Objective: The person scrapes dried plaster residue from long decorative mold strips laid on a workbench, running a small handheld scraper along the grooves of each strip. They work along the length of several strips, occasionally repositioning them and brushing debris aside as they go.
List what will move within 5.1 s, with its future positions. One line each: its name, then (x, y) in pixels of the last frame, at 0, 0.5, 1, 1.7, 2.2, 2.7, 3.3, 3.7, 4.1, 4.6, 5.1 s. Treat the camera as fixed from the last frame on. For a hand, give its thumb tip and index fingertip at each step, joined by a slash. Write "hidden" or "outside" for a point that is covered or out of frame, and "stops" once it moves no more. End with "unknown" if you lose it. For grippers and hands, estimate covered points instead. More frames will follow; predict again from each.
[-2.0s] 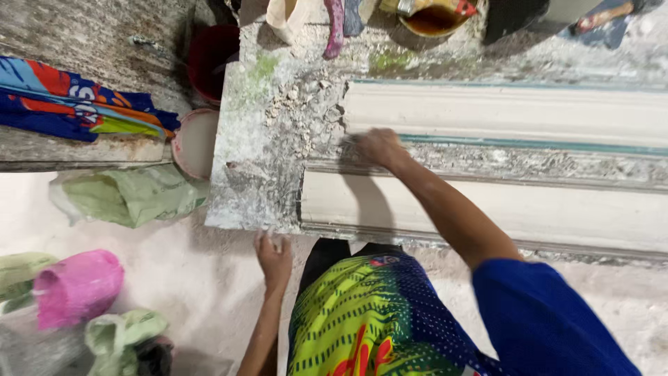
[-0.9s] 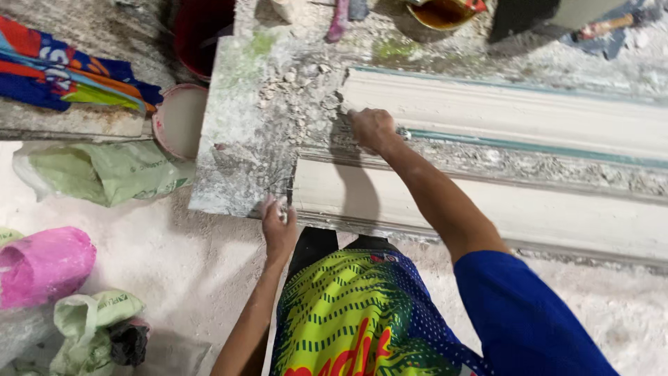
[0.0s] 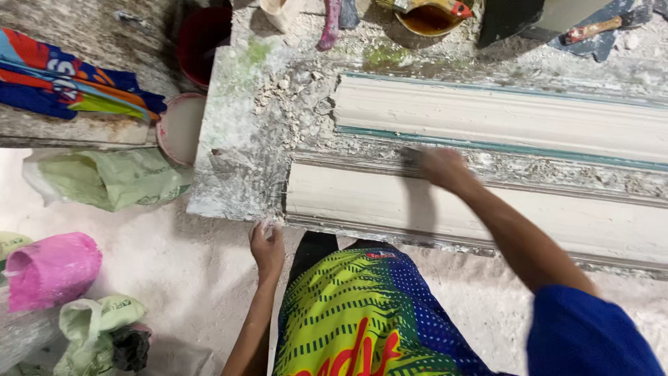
small putty knife scraper: (413, 157) (352, 137) (477, 166) (431, 166) (339, 136) (329, 145) (236, 181) (219, 164) (224, 208) (301, 178) (355, 162)
left hand: (277, 227)/(270, 217) (279, 215)/(271, 208) (277, 238)/(271, 231) (267, 245)/(259, 240) (265, 224)/(260, 218) (238, 212)/(233, 206) (205, 190)/(204, 186) (212, 190)/(212, 186) (203, 192)/(204, 191) (191, 198)/(190, 198) (244, 165)/(245, 161)
right hand: (420, 164)/(423, 158) (353, 150)/(355, 143) (477, 171)/(480, 164) (435, 177)/(421, 162) (350, 148)/(342, 134) (339, 154)/(334, 145) (244, 185)/(241, 183) (238, 171)/(212, 162) (240, 195)/(239, 196) (297, 179)/(307, 168) (353, 171)/(354, 167)

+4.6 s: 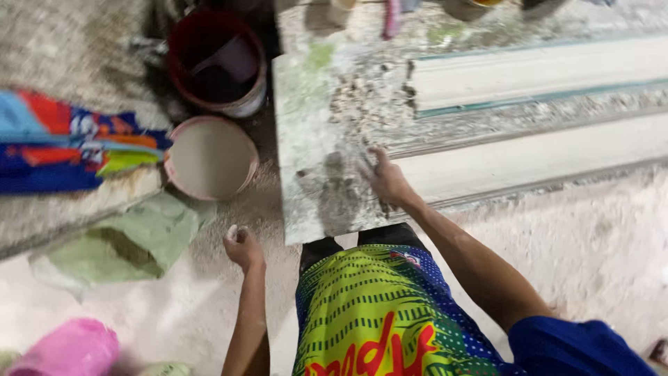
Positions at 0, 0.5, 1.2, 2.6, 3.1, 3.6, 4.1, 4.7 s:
small putty knife scraper: (367, 167) (409, 137) (394, 147) (403, 117) (398, 142) (393, 166) (389, 162) (389, 156)
left hand: (242, 225)/(237, 225) (310, 171)/(306, 167) (395, 102)/(396, 104) (420, 105)/(435, 96) (422, 108)/(432, 100) (419, 110)/(430, 97) (384, 56)/(386, 26) (395, 67)/(396, 55)
right hand: (366, 169)/(369, 156) (411, 146)/(407, 142) (394, 149)/(394, 151) (394, 125)/(395, 125) (386, 106)/(388, 107) (391, 168)/(394, 156) (384, 166)/(394, 147) (380, 161)/(392, 134)

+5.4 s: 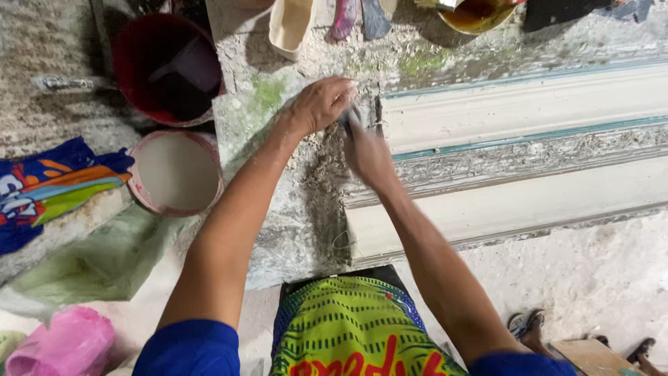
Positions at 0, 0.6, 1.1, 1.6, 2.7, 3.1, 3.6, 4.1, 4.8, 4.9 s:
small putty knife scraper: (353, 119) (374, 187) (343, 212) (330, 227) (336, 206) (332, 200) (292, 208) (261, 191) (222, 157) (229, 191)
left hand: (353, 95)/(352, 85) (275, 140)/(268, 127) (268, 169)/(257, 157) (260, 177)/(250, 166) (250, 190)/(243, 178) (249, 189)/(243, 180) (218, 198)/(211, 190) (202, 219)/(195, 212) (199, 221)/(192, 215) (198, 222)/(191, 216)
right hand: (351, 144)/(354, 128) (374, 186)/(368, 170) (357, 214)/(354, 190) (330, 217)/(341, 199) (333, 205)/(345, 193) (330, 201)/(342, 178) (293, 191)/(294, 179) (275, 175)/(281, 173) (265, 155)/(274, 146) (268, 178)/(277, 168)

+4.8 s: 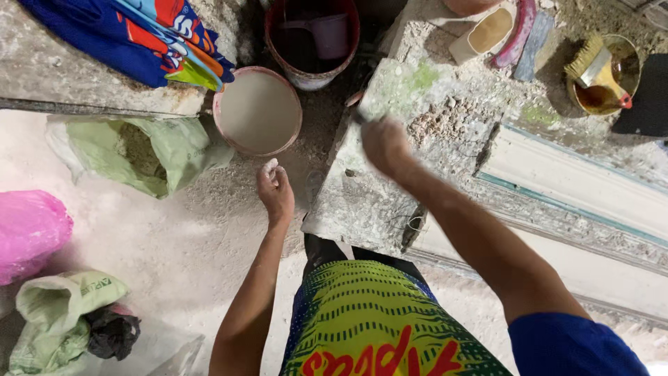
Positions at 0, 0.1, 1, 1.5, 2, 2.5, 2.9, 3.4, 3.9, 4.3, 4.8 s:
small putty knife scraper: (362, 121) (346, 151) (411, 222) (542, 257) (555, 261) stops
black rectangular scraping plate: (647, 100) (647, 100) (647, 100) (647, 100) (647, 100) (602, 162) (503, 121) (422, 94) (436, 118) (451, 127) (480, 138)
left hand: (280, 167)/(274, 159) (278, 168)/(272, 160) (307, 152)/(298, 143) (302, 164)/(292, 165) (358, 199)/(332, 178) (333, 233)/(309, 221) (335, 224)/(314, 207) (271, 222)/(250, 206) (250, 196)/(235, 178) (298, 186)/(288, 167) (296, 190)/(286, 172)
right hand: (372, 139)/(381, 136) (361, 160)/(370, 155) (395, 237)/(405, 225) (508, 258)/(517, 260) (593, 177)/(591, 181) (570, 178)/(566, 179) (511, 132)/(506, 121) (437, 117)/(435, 108) (434, 149)/(434, 138) (436, 155)/(440, 147) (447, 161)/(457, 152)

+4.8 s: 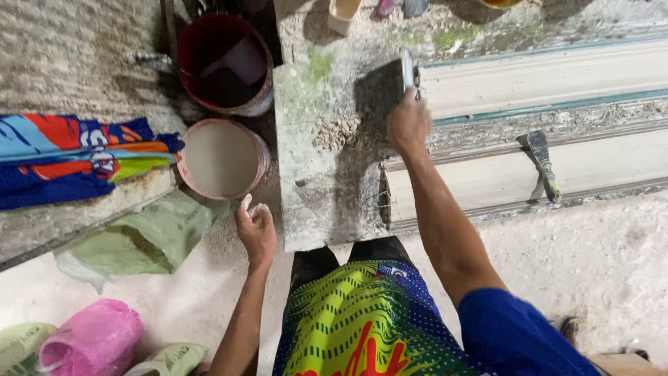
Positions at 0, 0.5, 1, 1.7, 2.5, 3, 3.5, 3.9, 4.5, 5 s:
black rectangular scraping plate: (407, 75) (399, 76) (415, 77) (376, 92) (265, 183) (174, 251) (310, 206) (226, 245) (319, 182) (335, 115)
left hand: (265, 208)/(250, 196) (269, 205)/(254, 193) (268, 213)/(254, 202) (299, 159)/(283, 144) (254, 190)/(237, 175) (99, 278)/(97, 278) (221, 267)/(216, 258) (207, 283)/(205, 277) (212, 284)/(215, 282) (235, 307)/(235, 303)
right hand: (392, 113)/(399, 98) (388, 116)/(403, 93) (406, 109)/(413, 94) (386, 106)/(385, 93) (280, 185)/(277, 182) (189, 231)/(191, 232) (324, 214)/(302, 203) (272, 248)/(248, 237) (331, 181)/(340, 169) (347, 118)/(344, 104)

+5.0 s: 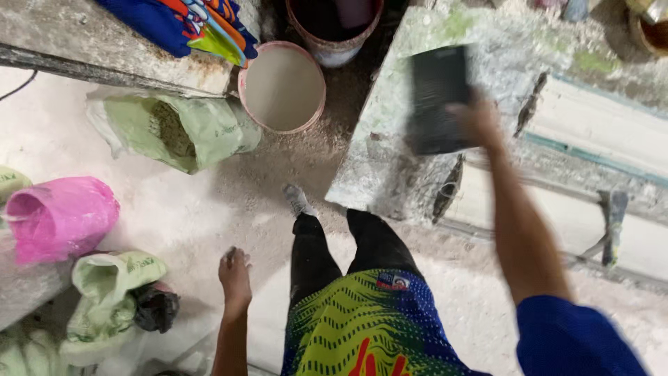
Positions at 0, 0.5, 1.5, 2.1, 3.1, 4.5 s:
small putty knife scraper: (615, 225) (615, 225) (615, 225) (615, 225) (615, 225) (584, 192)
black rectangular scraping plate: (439, 100) (390, 177) (349, 174) (317, 183) outside (664, 82)
left hand: (238, 246)/(237, 242) (243, 236)/(237, 231) (251, 225)/(246, 221) (269, 208)/(259, 195) (358, 183)/(331, 162) (392, 151)/(382, 140)
right hand: (442, 111)/(443, 96) (370, 211)/(345, 184) (352, 176)/(360, 167) (331, 191)/(345, 177) outside (556, 207)/(550, 197)

